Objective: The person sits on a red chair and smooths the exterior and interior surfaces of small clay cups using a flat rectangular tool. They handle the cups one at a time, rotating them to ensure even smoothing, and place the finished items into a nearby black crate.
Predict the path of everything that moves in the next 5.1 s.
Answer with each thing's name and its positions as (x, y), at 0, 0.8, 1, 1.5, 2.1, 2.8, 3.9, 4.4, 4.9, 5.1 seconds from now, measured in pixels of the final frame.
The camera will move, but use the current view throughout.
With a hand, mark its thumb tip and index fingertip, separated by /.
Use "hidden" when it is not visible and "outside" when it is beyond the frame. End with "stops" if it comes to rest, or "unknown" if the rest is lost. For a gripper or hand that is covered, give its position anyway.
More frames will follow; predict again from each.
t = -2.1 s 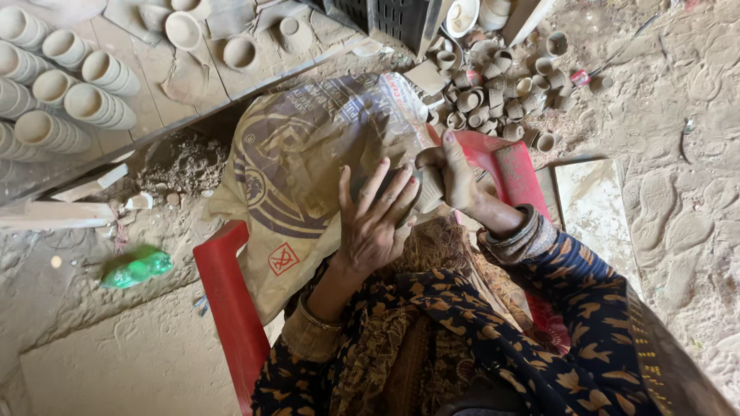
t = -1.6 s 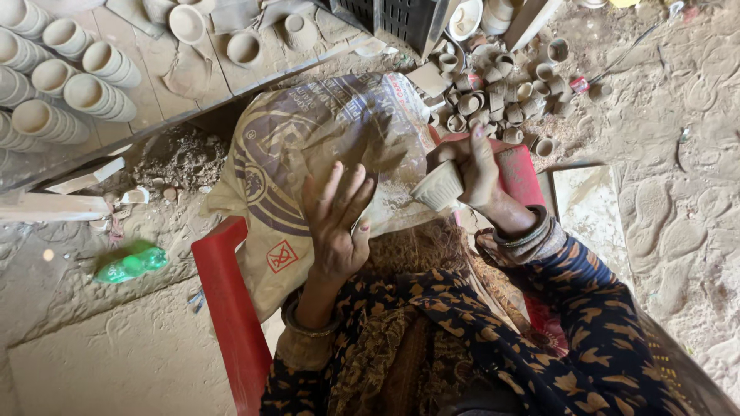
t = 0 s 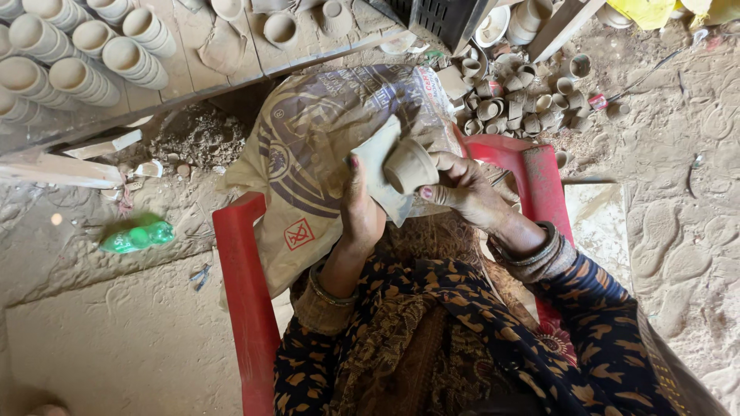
small ribbed clay cup: (410, 166) (447, 85) (529, 82) (526, 133) (406, 147) (426, 138) (418, 161) (429, 148) (402, 161) (404, 175)
flat rectangular sandpaper sheet: (382, 169) (378, 181) (367, 180) (374, 180) (374, 173) hidden hidden hidden (385, 183) (388, 188)
left hand: (352, 161)/(380, 137) (324, 170)/(366, 144) (317, 175)/(355, 147) (324, 171)/(365, 144) (333, 167)/(368, 132) (398, 169)/(374, 117) (394, 151)/(386, 97) (382, 148)/(404, 134) (349, 149)/(387, 129) (358, 147)/(400, 130)
right hand: (422, 195)/(414, 174) (460, 119)/(455, 105) (535, 112)/(529, 99) (545, 171)/(536, 144) (416, 177)/(411, 151) (427, 167)/(425, 162) (426, 177)/(420, 170) (437, 171)/(434, 162) (421, 189)/(409, 180) (424, 192)/(423, 150)

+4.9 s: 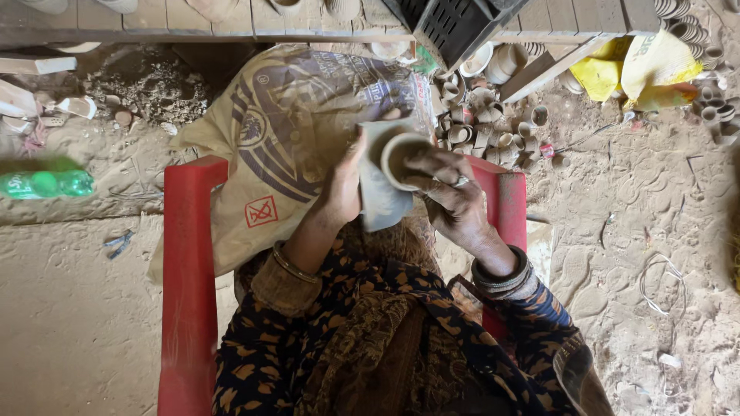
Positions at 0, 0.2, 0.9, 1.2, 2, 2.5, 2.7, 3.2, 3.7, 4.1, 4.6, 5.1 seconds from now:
small ribbed clay cup: (407, 161) (404, 175) (427, 179) (447, 174) (452, 186) (450, 179) (468, 194) (482, 183) (468, 192) (452, 185) (472, 187) (458, 197)
flat rectangular sandpaper sheet: (382, 179) (386, 185) (378, 175) (377, 166) (435, 189) (433, 192) (459, 202) (462, 197) (451, 201) (433, 195) (394, 176) (424, 192)
left hand: (357, 136)/(394, 129) (369, 136)/(408, 131) (348, 143)/(370, 133) (370, 158)/(381, 140) (441, 204)/(445, 193) (455, 205)/(460, 193) (469, 205)/(475, 192) (463, 227)/(474, 222) (451, 198)/(464, 196) (447, 195)/(450, 188) (393, 168)/(399, 140) (458, 229)/(483, 197)
right hand: (416, 192)/(411, 180) (418, 196)/(431, 155) (417, 209)/(437, 154) (488, 169)/(435, 159) (458, 167)/(446, 162) (474, 157)/(445, 161) (477, 169)/(459, 165) (504, 180)/(476, 163) (478, 172)/(462, 161) (467, 162)/(447, 164) (487, 151)/(442, 179) (462, 174)/(446, 165)

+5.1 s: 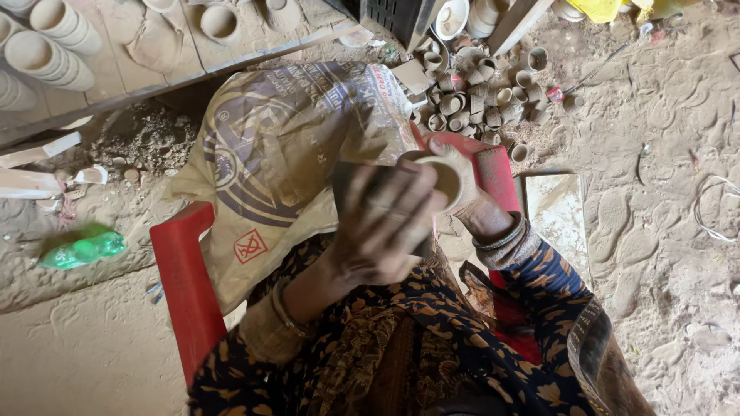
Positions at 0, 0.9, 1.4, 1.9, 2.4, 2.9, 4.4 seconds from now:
small ribbed clay cup: (439, 180) (435, 184) hidden hidden hidden (445, 168) (457, 132)
flat rectangular sandpaper sheet: (376, 202) (372, 214) (402, 216) (407, 215) (417, 205) (356, 177) (332, 167)
left hand: (423, 231)/(436, 196) (452, 239)/(465, 215) (418, 166)/(427, 156) (409, 162)/(426, 139) (418, 156)/(434, 139) (335, 133)/(357, 105) (360, 163)/(358, 121)
right hand: (438, 156)/(420, 148) (430, 190)/(415, 186) (422, 189)/(411, 180) (415, 188)/(410, 173) (419, 191)/(416, 178) (472, 137)/(432, 141) (425, 164)/(451, 128)

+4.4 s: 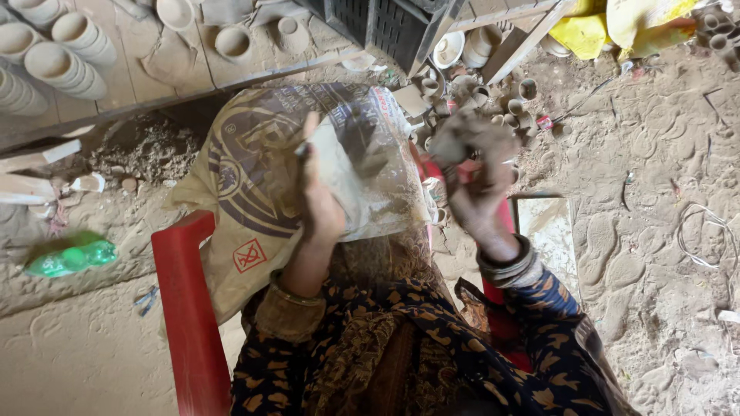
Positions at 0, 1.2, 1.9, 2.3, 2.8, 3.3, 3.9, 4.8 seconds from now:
small ribbed clay cup: (456, 143) (451, 180) (440, 186) (436, 183) (441, 188) (441, 185) (436, 192) (425, 215)
flat rectangular sandpaper sheet: (336, 176) (358, 185) (396, 208) (406, 202) (394, 195) (400, 186) (405, 190) (402, 207)
left hand: (364, 171)/(362, 133) (323, 162)/(342, 138) (435, 215)/(434, 192) (442, 215)/(441, 182) (433, 205)/(435, 181) (449, 217)/(447, 189) (448, 217)/(440, 196) (449, 238)/(440, 216)
right hand: (425, 174)/(450, 140) (461, 142)/(418, 164) (453, 147)/(417, 167) (447, 153)/(416, 172) (454, 152)/(423, 161) (437, 172)/(432, 159) (432, 182)/(430, 168) (425, 192)/(416, 182)

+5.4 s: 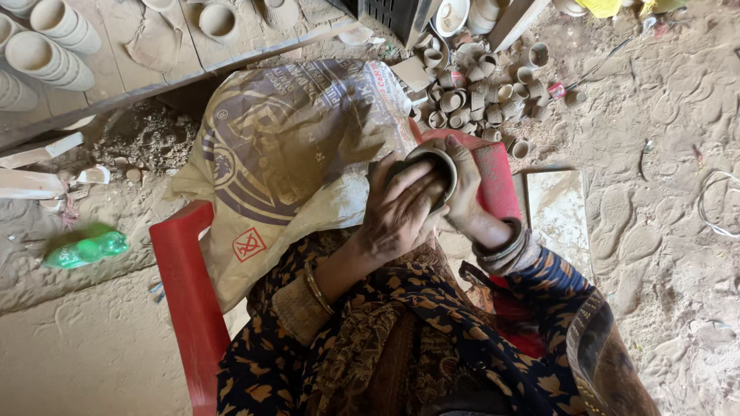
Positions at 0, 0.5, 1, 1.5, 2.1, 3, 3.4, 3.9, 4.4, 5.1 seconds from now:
small ribbed clay cup: (431, 176) (430, 180) (437, 181) (436, 184) (429, 176) (438, 187) (420, 173) (440, 169) (439, 184) (447, 173)
flat rectangular sandpaper sheet: (401, 173) (404, 174) (406, 172) (407, 174) (408, 172) (426, 193) (410, 191) (403, 186) (413, 196) (418, 192)
left hand: (450, 213)/(442, 188) (448, 207)/(437, 187) (454, 213)/(443, 189) (454, 218)/(440, 195) (443, 210)/(435, 193) (431, 195)/(435, 200) (434, 195)/(432, 184) (415, 182)/(424, 177) (444, 211)/(428, 194) (426, 183)/(431, 185)
right hand: (450, 146)/(419, 158) (452, 148)/(415, 163) (449, 160)/(427, 155) (455, 155)/(422, 158) (444, 146)/(418, 154) (445, 173)/(427, 160) (434, 145)/(412, 160) (440, 165)/(423, 149) (437, 175)/(446, 144) (445, 172)/(437, 145)

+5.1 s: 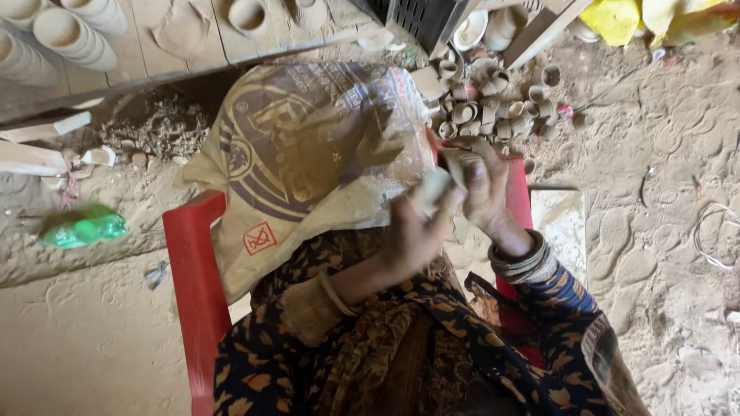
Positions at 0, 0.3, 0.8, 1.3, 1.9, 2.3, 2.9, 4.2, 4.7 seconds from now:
small ribbed clay cup: (461, 173) (433, 186) (463, 161) (427, 156) (417, 179) (405, 190) (317, 187) stops
flat rectangular sandpaper sheet: (432, 191) (413, 188) (363, 164) (416, 202) (376, 228) (389, 233) (350, 224) (291, 231) (294, 217)
left hand: (442, 182)/(445, 184) (435, 193)/(440, 191) (362, 157)/(369, 145) (416, 202)/(425, 188) (366, 168)/(395, 176) (383, 185)/(400, 183) (330, 186)/(345, 182) (267, 196)/(287, 193) (272, 178)/(292, 177)
right hand: (465, 172)/(456, 144) (446, 160)/(427, 155) (485, 127)/(450, 137) (453, 145)/(430, 136) (471, 131)/(437, 134) (434, 163)/(424, 141) (543, 155)/(602, 107) unknown

